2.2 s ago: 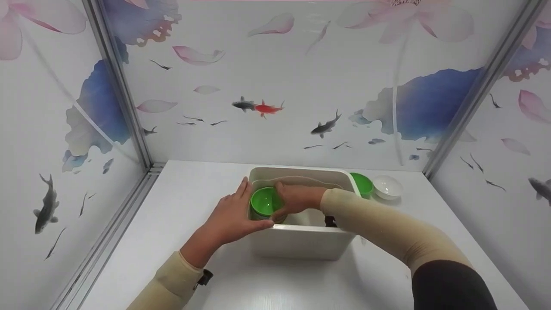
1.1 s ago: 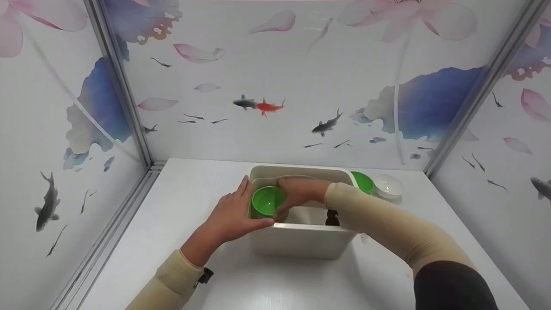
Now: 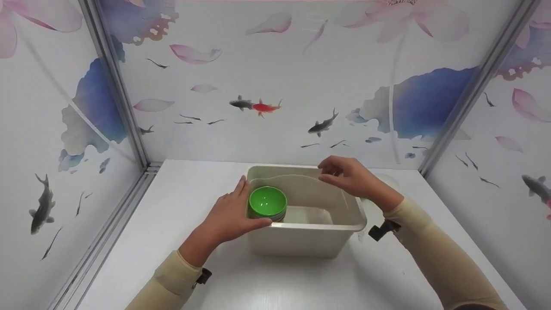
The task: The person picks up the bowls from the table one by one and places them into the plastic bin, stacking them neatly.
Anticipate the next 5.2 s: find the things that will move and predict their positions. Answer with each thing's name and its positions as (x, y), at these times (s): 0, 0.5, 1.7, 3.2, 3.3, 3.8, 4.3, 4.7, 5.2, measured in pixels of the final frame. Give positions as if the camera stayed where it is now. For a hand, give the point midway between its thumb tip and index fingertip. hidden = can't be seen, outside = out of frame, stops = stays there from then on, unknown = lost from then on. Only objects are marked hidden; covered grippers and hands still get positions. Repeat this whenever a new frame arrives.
right hand: (323, 176) (365, 186) (388, 189) (395, 185) stops

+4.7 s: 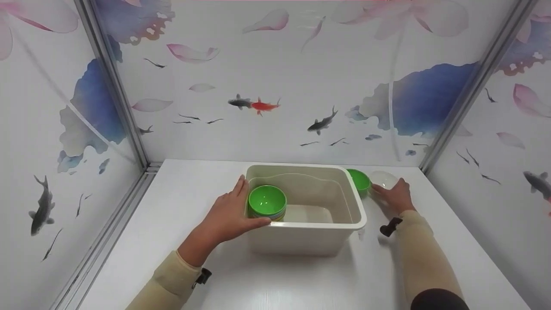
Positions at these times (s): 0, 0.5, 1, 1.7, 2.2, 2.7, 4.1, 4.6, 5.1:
white bowl: (384, 182) (385, 182) (388, 179) (389, 175) (387, 172) (385, 170) (373, 165) (366, 166) (355, 165)
right hand: (390, 183) (391, 183) (395, 179) (395, 176) (391, 173) (388, 171) (376, 166) (370, 166) (359, 167)

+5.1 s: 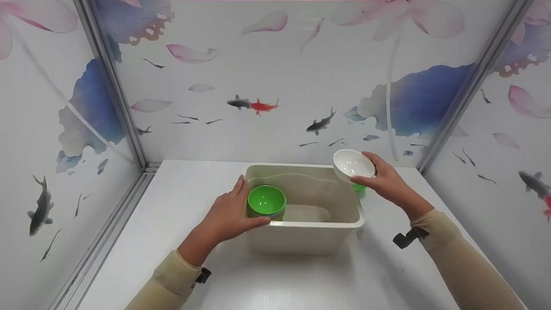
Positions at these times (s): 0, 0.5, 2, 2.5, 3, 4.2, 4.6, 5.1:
white bowl: (354, 165) (341, 167) (308, 170) (299, 170) (287, 173) (271, 181) (269, 187) (266, 191)
right hand: (357, 167) (346, 169) (314, 172) (305, 172) (294, 174) (277, 182) (273, 189) (270, 193)

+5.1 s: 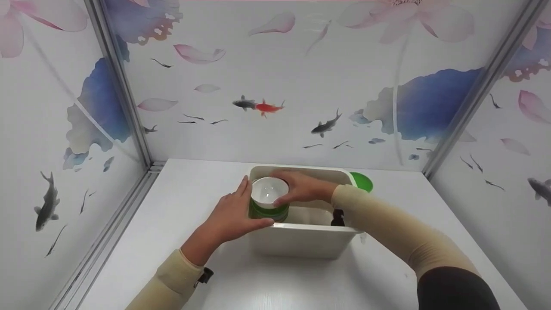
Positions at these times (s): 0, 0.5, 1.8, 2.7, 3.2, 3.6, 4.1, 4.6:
right hand: (274, 194) (275, 198) (276, 202) (296, 182) (325, 172) (350, 173) (365, 180) (369, 186)

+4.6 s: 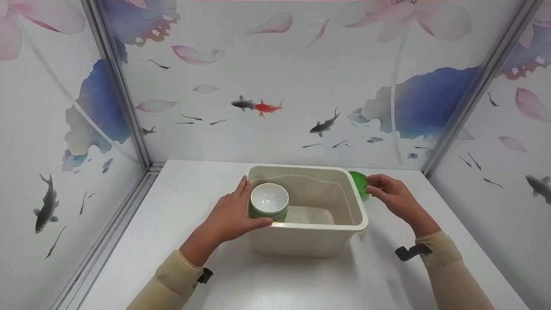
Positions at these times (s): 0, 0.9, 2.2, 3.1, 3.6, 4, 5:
green bowl: (359, 183) (359, 183) (359, 183) (360, 182) (361, 182) (363, 182) (372, 178)
right hand: (367, 185) (371, 183) (366, 181) (363, 182) (362, 181) (367, 182) (378, 178)

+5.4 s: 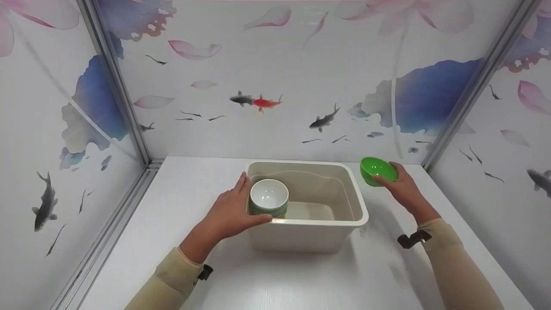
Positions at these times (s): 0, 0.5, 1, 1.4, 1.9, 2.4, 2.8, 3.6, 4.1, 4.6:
green bowl: (378, 171) (379, 170) (378, 170) (377, 171) (370, 172) (354, 171) (343, 170) (318, 169) (310, 168) (299, 166)
right hand: (385, 170) (385, 168) (384, 169) (383, 170) (375, 171) (359, 172) (349, 171) (324, 170) (317, 168) (306, 166)

